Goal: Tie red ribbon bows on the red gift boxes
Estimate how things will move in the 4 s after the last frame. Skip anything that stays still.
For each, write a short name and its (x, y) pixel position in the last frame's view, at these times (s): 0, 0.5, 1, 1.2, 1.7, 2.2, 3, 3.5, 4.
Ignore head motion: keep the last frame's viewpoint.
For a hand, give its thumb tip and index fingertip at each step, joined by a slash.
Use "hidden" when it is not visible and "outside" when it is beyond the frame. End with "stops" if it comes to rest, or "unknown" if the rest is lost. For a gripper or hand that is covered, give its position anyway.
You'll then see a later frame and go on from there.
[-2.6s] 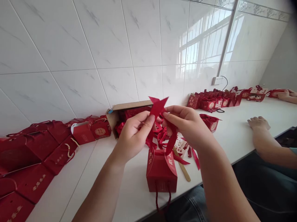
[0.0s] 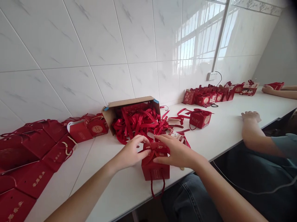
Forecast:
red gift box with cord handle: (155, 162) (155, 161) (156, 161) (153, 161) (156, 162) (163, 166) (161, 165) (159, 164) (158, 164)
left hand: (150, 150)/(150, 147) (152, 154)/(146, 143) (153, 154)/(141, 151) (152, 154)/(140, 151) (139, 157)/(138, 163) (154, 152)/(163, 147) (151, 147)/(153, 153) (151, 148)/(149, 155) (149, 145)/(144, 152)
right hand: (156, 161)/(153, 137) (158, 154)/(160, 139) (161, 149)/(168, 150) (164, 151)/(174, 148) (171, 146)/(168, 153) (159, 151)/(161, 154) (164, 153)/(165, 156) (167, 147)/(168, 152) (168, 150)/(171, 156)

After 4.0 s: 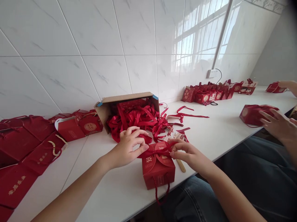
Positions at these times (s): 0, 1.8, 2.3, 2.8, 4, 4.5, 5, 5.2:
red gift box with cord handle: (158, 167) (198, 108) stops
red satin ribbon: (157, 150) (198, 102) stops
red gift box with gold lettering: (5, 214) hidden hidden hidden (155, 153) (156, 154) stops
red satin ribbon: hidden hidden hidden hidden (178, 121) (207, 106) (201, 148) (198, 167)
flat gold stick: (181, 165) (181, 165) (181, 165) (181, 165) (179, 129) (177, 140) stops
right hand: (170, 151)/(173, 158) (188, 142)/(196, 134) (189, 143)/(194, 134) (188, 143)/(192, 135) (176, 119)/(177, 118) (209, 121)/(208, 103) unknown

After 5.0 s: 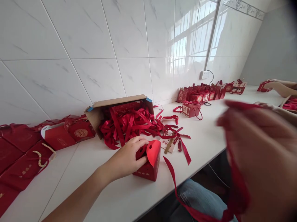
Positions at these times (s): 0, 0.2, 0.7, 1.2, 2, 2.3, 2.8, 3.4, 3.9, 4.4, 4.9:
red gift box with gold lettering: (148, 161) (148, 162) (150, 165) (149, 166) (149, 165) (148, 165) (149, 166) (147, 169) (148, 174) (148, 174) (150, 176)
red satin ribbon: (192, 153) (190, 173) (178, 167) (174, 167) (171, 168) (174, 174) (165, 153) (159, 154) (156, 167) (156, 166) (147, 151)
left hand: (148, 156)/(153, 145) (148, 158)/(155, 143) (149, 162)/(157, 147) (151, 150)/(157, 150) (151, 149)/(154, 152) (149, 144)/(151, 147) (146, 149)/(147, 144) (136, 142)/(141, 142) (139, 145)/(145, 140) (139, 144)/(147, 140) (141, 147)/(145, 151)

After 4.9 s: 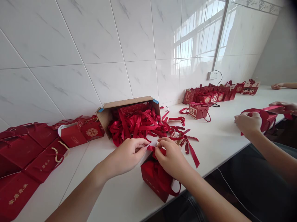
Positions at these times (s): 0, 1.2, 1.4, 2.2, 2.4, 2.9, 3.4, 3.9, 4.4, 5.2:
red satin ribbon: (155, 151) (160, 159) (163, 153) (166, 157) (166, 157) (159, 149) (154, 148) (149, 140) (149, 117) (151, 130)
left hand: (150, 146)/(154, 151) (149, 158)/(142, 159) (147, 157)/(138, 162) (132, 177)/(136, 176) (133, 189)/(138, 184) (140, 144)/(143, 129) (134, 120)/(142, 120) (137, 113)/(146, 113) (148, 124)/(151, 136) (141, 129)/(152, 132)
right hand: (156, 147)/(157, 155) (166, 158)/(175, 163) (170, 145)/(182, 156) (175, 143)/(181, 156) (171, 181)/(179, 179) (174, 131)/(170, 137) (177, 121)/(176, 122) (164, 106)/(162, 111) (151, 119)/(144, 118) (165, 127)/(152, 126)

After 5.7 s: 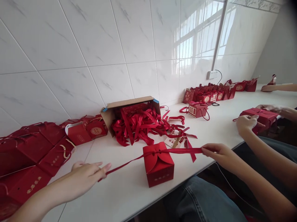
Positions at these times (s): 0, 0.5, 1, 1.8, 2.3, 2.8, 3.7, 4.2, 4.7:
red gift box with gold lettering: (158, 164) (157, 166) (159, 164) (161, 162) (161, 162) (163, 167) (160, 173) (160, 173) (159, 170)
red satin ribbon: (157, 152) (155, 151) (157, 153) (159, 152) (160, 151) (163, 153) (159, 155) (159, 156) (158, 158)
right hand: (198, 144)/(198, 147) (163, 161)/(149, 141) (165, 148)/(163, 141) (165, 147)/(176, 157) (172, 148)/(179, 149) (176, 143)/(172, 146) (164, 162)/(166, 164) (164, 162)/(166, 165) (177, 160)/(179, 161)

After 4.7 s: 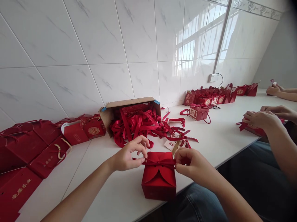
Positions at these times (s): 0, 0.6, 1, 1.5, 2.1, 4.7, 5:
red gift box with gold lettering: (159, 176) (156, 176) (155, 175) (156, 170) (212, 119) stops
red satin ribbon: (159, 163) (158, 161) (157, 160) (158, 159) (212, 113) stops
left hand: (145, 161)/(145, 162) (151, 156)/(142, 160) (146, 156)/(141, 158) (143, 144)/(147, 147) (148, 149)/(148, 146) unknown
right hand: (179, 167)/(181, 168) (178, 169)/(180, 170) (177, 170)/(179, 172) (166, 191)/(164, 147) (196, 141)/(200, 135) (199, 146)/(193, 141) (195, 155)/(189, 154)

